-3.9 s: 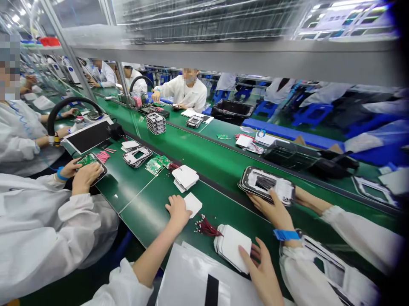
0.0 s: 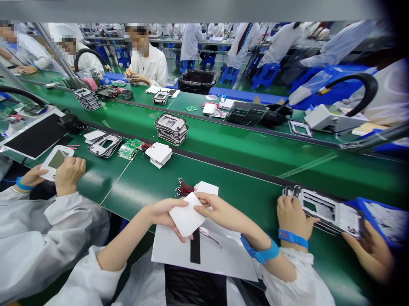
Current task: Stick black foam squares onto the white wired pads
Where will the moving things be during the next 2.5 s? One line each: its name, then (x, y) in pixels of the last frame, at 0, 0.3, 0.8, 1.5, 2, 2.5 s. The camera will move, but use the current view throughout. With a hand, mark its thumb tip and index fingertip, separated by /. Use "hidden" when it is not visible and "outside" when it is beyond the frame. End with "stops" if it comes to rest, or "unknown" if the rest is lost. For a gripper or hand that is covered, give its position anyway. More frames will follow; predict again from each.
stack of white wired pads: (188, 215) (195, 196) (204, 197) (207, 197) stops
left hand: (189, 205)/(200, 215) (200, 180)/(198, 191) (215, 189)/(212, 189) (202, 203)/(215, 178) (199, 206)/(206, 183) (200, 204)/(211, 185)
right hand: (192, 209)/(188, 205) (204, 190)/(200, 190) (207, 211)/(217, 173) (209, 211)/(216, 176) (212, 208)/(211, 179) (217, 210)/(212, 180)

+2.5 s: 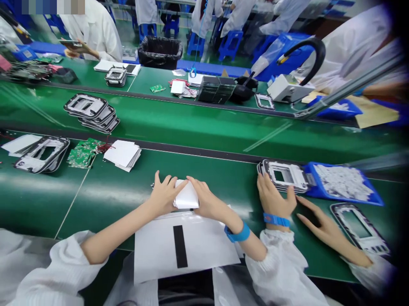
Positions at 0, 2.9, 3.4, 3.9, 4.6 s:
stack of white wired pads: (186, 195) hidden (179, 187) stops
white backing sheet with black foam strip: (183, 246) (183, 246) (183, 246) (187, 250) (185, 234)
left hand: (179, 203)/(187, 181) (63, 154)/(61, 153) unknown

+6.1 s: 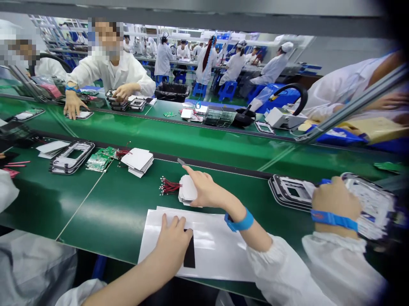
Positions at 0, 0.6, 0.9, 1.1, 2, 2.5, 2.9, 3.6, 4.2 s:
small bunch of white wired pads: hidden (192, 184) (198, 196) (196, 236) (200, 273) (198, 269) (195, 256) (197, 268) (198, 268)
white wired pad: hidden hidden hidden hidden (201, 274) (199, 271) (196, 257) (201, 270) (201, 271)
black foam square: (181, 162) (186, 158) (201, 160) (185, 202) (230, 240) (214, 263) (212, 242) (208, 252) (208, 251)
left hand: (185, 241)/(188, 234) (183, 240)/(191, 235) (183, 222)/(182, 196) (198, 260)/(204, 214) (207, 275)/(209, 237) (211, 278)/(208, 236) (196, 246)/(203, 222) (206, 262)/(204, 237) (205, 260)/(203, 238)
right hand: (191, 203)/(182, 166) (192, 197)/(189, 161) (199, 214)/(199, 169) (211, 249)/(186, 212) (240, 245)/(244, 252) (223, 258)/(225, 268) (222, 230)/(222, 225) (220, 240)/(236, 209) (221, 243)/(237, 218)

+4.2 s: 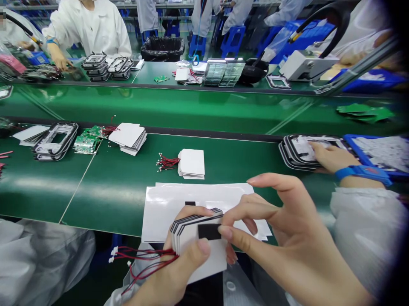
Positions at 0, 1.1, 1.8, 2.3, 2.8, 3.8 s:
small bunch of white wired pads: (199, 247) (199, 246) (198, 242) (183, 227) (171, 214) (149, 213)
white wired pad: (203, 250) (202, 250) (201, 247) (189, 224) (180, 207) (169, 191)
black foam square: (209, 231) (208, 230) (207, 225) (196, 201) (181, 194) (168, 174)
left hand: (206, 240)/(205, 214) (206, 235)/(205, 214) (208, 231)/(209, 213) unknown
right hand: (225, 219)/(247, 190) (224, 217)/(243, 193) (220, 216)/(238, 190) (208, 193)/(212, 175) (170, 196)/(163, 191) (154, 180)/(158, 175)

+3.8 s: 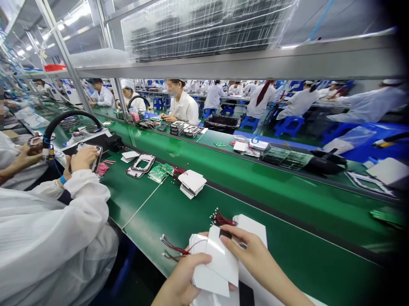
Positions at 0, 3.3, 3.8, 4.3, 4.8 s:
small bunch of white wired pads: (207, 267) (200, 284) (208, 279) (217, 273) (218, 265)
white wired pad: (222, 254) (182, 214) stops
white wired pad: hidden (200, 283) (208, 277) (217, 272) (218, 264)
black foam square: (226, 234) (186, 206) stops
left hand: (214, 260)/(212, 232) (207, 280)/(202, 253) unknown

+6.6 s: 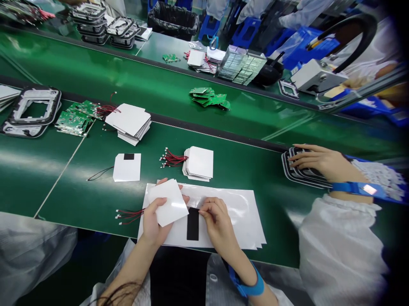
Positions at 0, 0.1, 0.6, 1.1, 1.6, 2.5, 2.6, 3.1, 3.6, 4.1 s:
small bunch of white wired pads: (168, 202) (168, 203) (184, 228) (188, 246) (188, 249) (186, 251) (186, 252) (188, 249) (150, 230) (138, 237)
white wired pad: (169, 202) (169, 203) (185, 230) (191, 249) (191, 253) (189, 255) (189, 256) (190, 252) (152, 188) (126, 167)
black foam square: (194, 211) (201, 204) (213, 227) (199, 239) (199, 240) (197, 238) (198, 238) (194, 231) (160, 167) (127, 154)
left hand: (167, 197)/(164, 177) (167, 197)/(164, 177) (190, 240)/(192, 200) (185, 240)/(197, 219) (193, 247)/(198, 225) (195, 245)/(196, 226) (195, 245)/(197, 227) (195, 240)/(198, 220) (155, 224)/(167, 209) (141, 233)/(145, 207)
right hand: (204, 207)/(202, 213) (209, 205)/(207, 211) (221, 231)/(227, 226) (211, 229)/(239, 207) (210, 231)/(238, 212) (210, 230)/(236, 218) (209, 230)/(235, 221) (188, 224)/(197, 202) (152, 163)/(160, 178) (120, 154)/(126, 155)

